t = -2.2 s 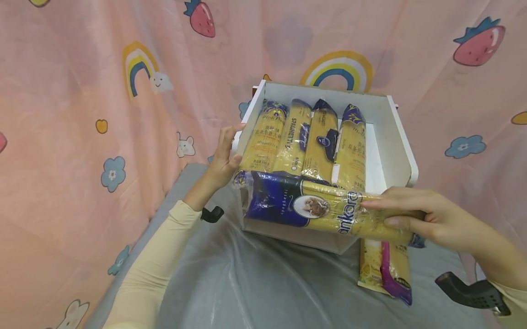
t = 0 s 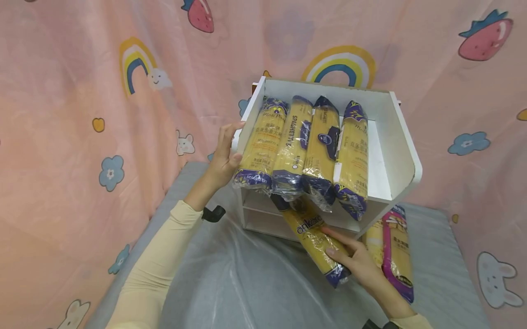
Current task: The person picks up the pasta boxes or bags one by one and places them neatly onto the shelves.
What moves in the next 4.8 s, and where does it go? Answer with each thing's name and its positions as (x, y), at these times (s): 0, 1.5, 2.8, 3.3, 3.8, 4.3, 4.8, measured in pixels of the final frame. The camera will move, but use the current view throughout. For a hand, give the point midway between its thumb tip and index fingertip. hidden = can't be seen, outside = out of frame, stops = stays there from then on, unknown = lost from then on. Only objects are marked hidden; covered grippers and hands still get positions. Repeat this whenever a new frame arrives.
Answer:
blue and yellow Ankara spaghetti bag: (308, 230) (280, 218) (267, 209) stops
right hand: (332, 237) (288, 226) (270, 215) (279, 219) (310, 240) (356, 255) (401, 249)

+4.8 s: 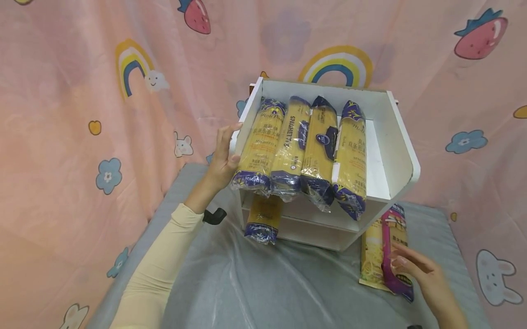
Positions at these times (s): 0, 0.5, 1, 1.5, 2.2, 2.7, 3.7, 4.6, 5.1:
right hand: (401, 248) (414, 250) (412, 253) (408, 252) (409, 253) (407, 252) (404, 251) (403, 253) (409, 247)

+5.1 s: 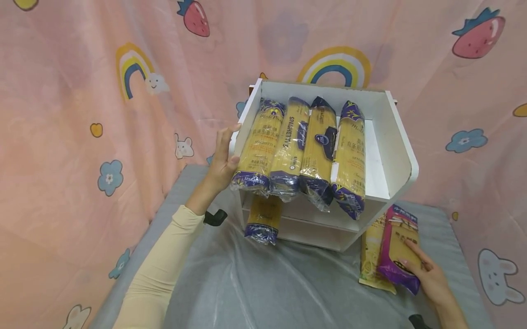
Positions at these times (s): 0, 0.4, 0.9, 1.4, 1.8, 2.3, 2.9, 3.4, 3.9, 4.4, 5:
magenta-edged pasta bag: (400, 248) (414, 234) (430, 220) (450, 194) (462, 178) (459, 156) (399, 145) (355, 160) (323, 189) (311, 224) (310, 239)
right hand: (410, 247) (422, 238) (439, 229) (460, 213) (473, 204) (474, 186) (430, 180) (398, 196) (376, 219) (360, 237) (349, 250)

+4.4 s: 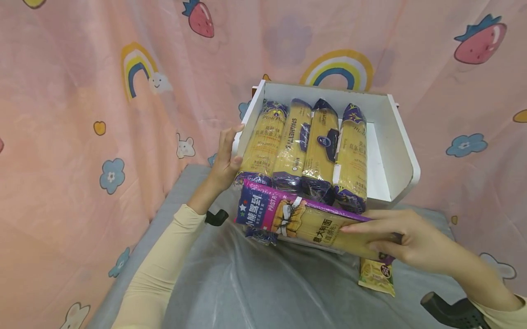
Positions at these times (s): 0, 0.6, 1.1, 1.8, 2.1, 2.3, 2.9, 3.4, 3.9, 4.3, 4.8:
magenta-edged pasta bag: (313, 225) (311, 240) (317, 234) (313, 234) (305, 235) (303, 234) (298, 229) (298, 224) stops
right hand: (362, 238) (350, 252) (346, 246) (333, 249) (317, 262) (312, 262) (303, 255) (302, 243) (301, 237) (301, 235) (308, 239)

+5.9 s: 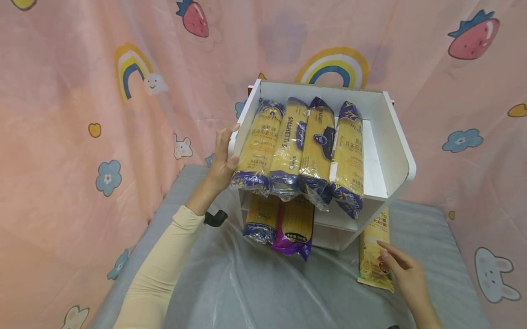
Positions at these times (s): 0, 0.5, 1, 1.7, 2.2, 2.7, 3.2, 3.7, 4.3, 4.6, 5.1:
pale yellow 100% durum spaghetti bag: (375, 243) (375, 243) (375, 243) (373, 241) (375, 239) (379, 239) (384, 239) (384, 242) (384, 241) (387, 236) (405, 229)
right hand: (386, 244) (391, 251) (382, 252) (377, 247) (379, 248) (384, 247) (394, 245) (391, 252) (389, 251) (396, 246) (414, 242)

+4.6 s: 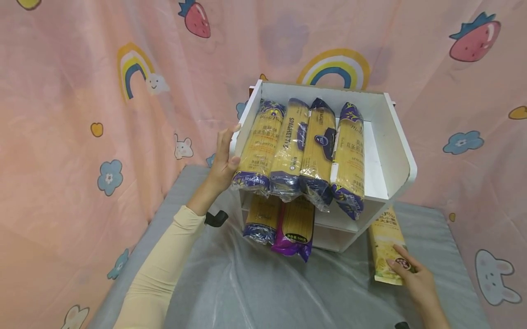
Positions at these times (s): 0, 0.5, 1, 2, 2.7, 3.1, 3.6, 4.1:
pale yellow 100% durum spaghetti bag: (387, 238) (405, 230) (431, 212) (463, 139) (431, 131) (400, 134) (356, 160) (331, 190)
right hand: (397, 247) (415, 243) (439, 233) (479, 188) (476, 175) (459, 172) (425, 190) (401, 213)

